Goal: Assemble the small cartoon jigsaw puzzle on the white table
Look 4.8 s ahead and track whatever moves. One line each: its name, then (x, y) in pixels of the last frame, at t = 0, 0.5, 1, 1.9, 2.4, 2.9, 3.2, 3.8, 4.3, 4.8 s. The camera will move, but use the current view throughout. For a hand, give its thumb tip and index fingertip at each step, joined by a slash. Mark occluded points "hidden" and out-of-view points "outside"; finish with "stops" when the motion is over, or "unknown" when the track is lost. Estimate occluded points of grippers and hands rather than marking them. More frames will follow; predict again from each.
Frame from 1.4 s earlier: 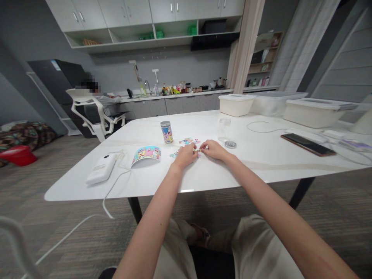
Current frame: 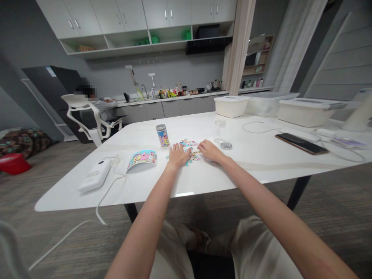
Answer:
left hand: (190, 150)/(183, 144) (190, 150)/(190, 146) (197, 152)/(194, 148) (190, 151)/(192, 148) (190, 144)/(193, 142) (189, 151)/(187, 147) (190, 150)/(188, 149) (190, 151)/(189, 148) stops
right hand: (199, 146)/(198, 149) (198, 147)/(196, 147) (185, 139)/(182, 140) (197, 139)/(198, 143) (195, 138)/(196, 146) (194, 141)/(197, 150) (194, 146)/(196, 151) (200, 151)/(197, 153) stops

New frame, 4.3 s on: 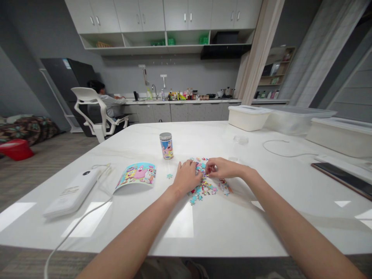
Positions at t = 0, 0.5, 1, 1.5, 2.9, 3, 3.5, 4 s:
pale multicolored puzzle piece: hidden (207, 172) (202, 164) (204, 165) (204, 166) (203, 166) (196, 163) (192, 159)
left hand: (199, 171)/(198, 166) (197, 169)/(199, 164) (203, 168)/(202, 167) (204, 169)/(203, 166) (204, 165)/(199, 169) (203, 165)/(199, 169) (197, 162)/(193, 166) (193, 159)/(190, 162)
right hand: (211, 175)/(207, 175) (209, 175)/(208, 175) (204, 169)/(204, 164) (207, 170)/(207, 164) (208, 170)/(205, 166) (208, 170)/(205, 166) (208, 170)/(207, 167) (206, 175)/(205, 174)

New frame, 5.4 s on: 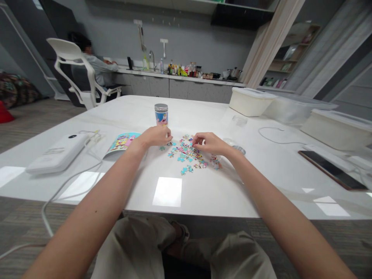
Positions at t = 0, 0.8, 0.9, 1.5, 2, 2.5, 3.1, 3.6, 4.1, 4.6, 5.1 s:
dark patterned puzzle piece: hidden hidden (194, 154) (193, 149) (195, 149) (196, 153) (196, 155) (196, 155) (196, 156) (177, 165) (175, 168)
left hand: (170, 138)/(168, 139) (182, 149)/(184, 149) (188, 154)/(190, 155) (197, 154)/(193, 158) (197, 151)/(190, 154) (197, 155)/(192, 157) (197, 159)/(193, 161) (196, 160)/(193, 161) (198, 160)/(193, 162) (178, 164)/(174, 165) (175, 169)/(177, 167)
right hand: (195, 146)/(194, 147) (202, 161)/(200, 160) (200, 164)/(198, 162) (195, 151)/(199, 155) (201, 151)/(195, 151) (202, 155)/(197, 155) (202, 158)/(198, 156) (203, 160)/(198, 157) (201, 158)/(199, 155) (197, 154)/(197, 153) (196, 155)/(198, 155)

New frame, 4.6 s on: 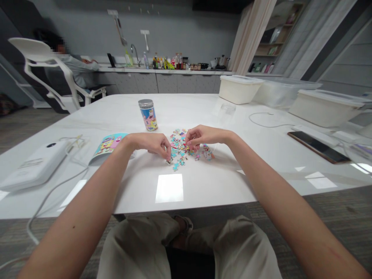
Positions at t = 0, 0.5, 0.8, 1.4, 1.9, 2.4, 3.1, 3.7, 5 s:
blue and pink puzzle piece: hidden hidden hidden hidden hidden hidden hidden (166, 142) (182, 138)
left hand: (169, 161)/(166, 162) (167, 166)/(170, 163) (170, 162)/(168, 161) (178, 163)/(178, 162) (167, 133)/(166, 133) (166, 137)/(165, 138) (163, 140)/(162, 140) (167, 146)/(163, 144) (184, 144)/(180, 144)
right hand: (188, 148)/(188, 147) (187, 149)/(190, 149) (187, 149)/(190, 149) (191, 145)/(195, 146) (198, 137)/(199, 140) (198, 140)/(198, 141) (198, 140)/(198, 142) (198, 141)/(199, 142) (182, 139)/(183, 137)

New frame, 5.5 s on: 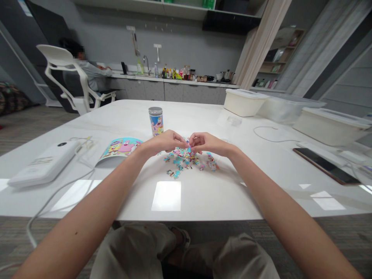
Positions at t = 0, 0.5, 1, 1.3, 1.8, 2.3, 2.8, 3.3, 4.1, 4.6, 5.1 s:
blue and pink puzzle piece: (188, 145) (190, 148) (190, 147) (194, 146) (199, 149) (200, 149) (207, 153) stops
left hand: (190, 148)/(186, 151) (189, 151)/(186, 153) (189, 151)/(186, 153) (195, 150)/(192, 149) (190, 158)/(192, 160) (199, 151)/(201, 152) (201, 153)/(203, 154) (203, 156)/(206, 158) (199, 155)/(201, 149) (196, 154)/(196, 148) (203, 156)/(207, 152)
right hand: (191, 152)/(191, 147) (192, 150)/(192, 147) (192, 149)/(192, 147) (197, 150)/(197, 149) (204, 149)/(203, 150) (206, 149)/(205, 150) (213, 158)/(207, 153) stops

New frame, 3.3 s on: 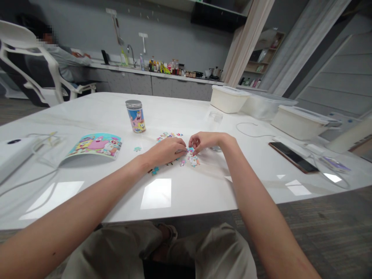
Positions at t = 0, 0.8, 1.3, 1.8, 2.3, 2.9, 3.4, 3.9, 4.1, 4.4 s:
left hand: (185, 152)/(188, 154) (181, 151)/(183, 145) (178, 150)/(179, 144) (185, 152)/(189, 148) (185, 151)/(187, 149) (181, 154)/(187, 156) (182, 156)/(187, 157) (162, 133)/(165, 135) (164, 135)/(168, 137) (173, 144)/(176, 144)
right hand: (195, 156)/(190, 149) (194, 156)/(190, 150) (194, 157)/(190, 150) (194, 156)/(191, 150) (193, 156)/(191, 150) (192, 157)/(191, 151) (192, 157)/(191, 151) (190, 154)/(191, 151) (187, 143)/(183, 142) (185, 144)/(180, 142)

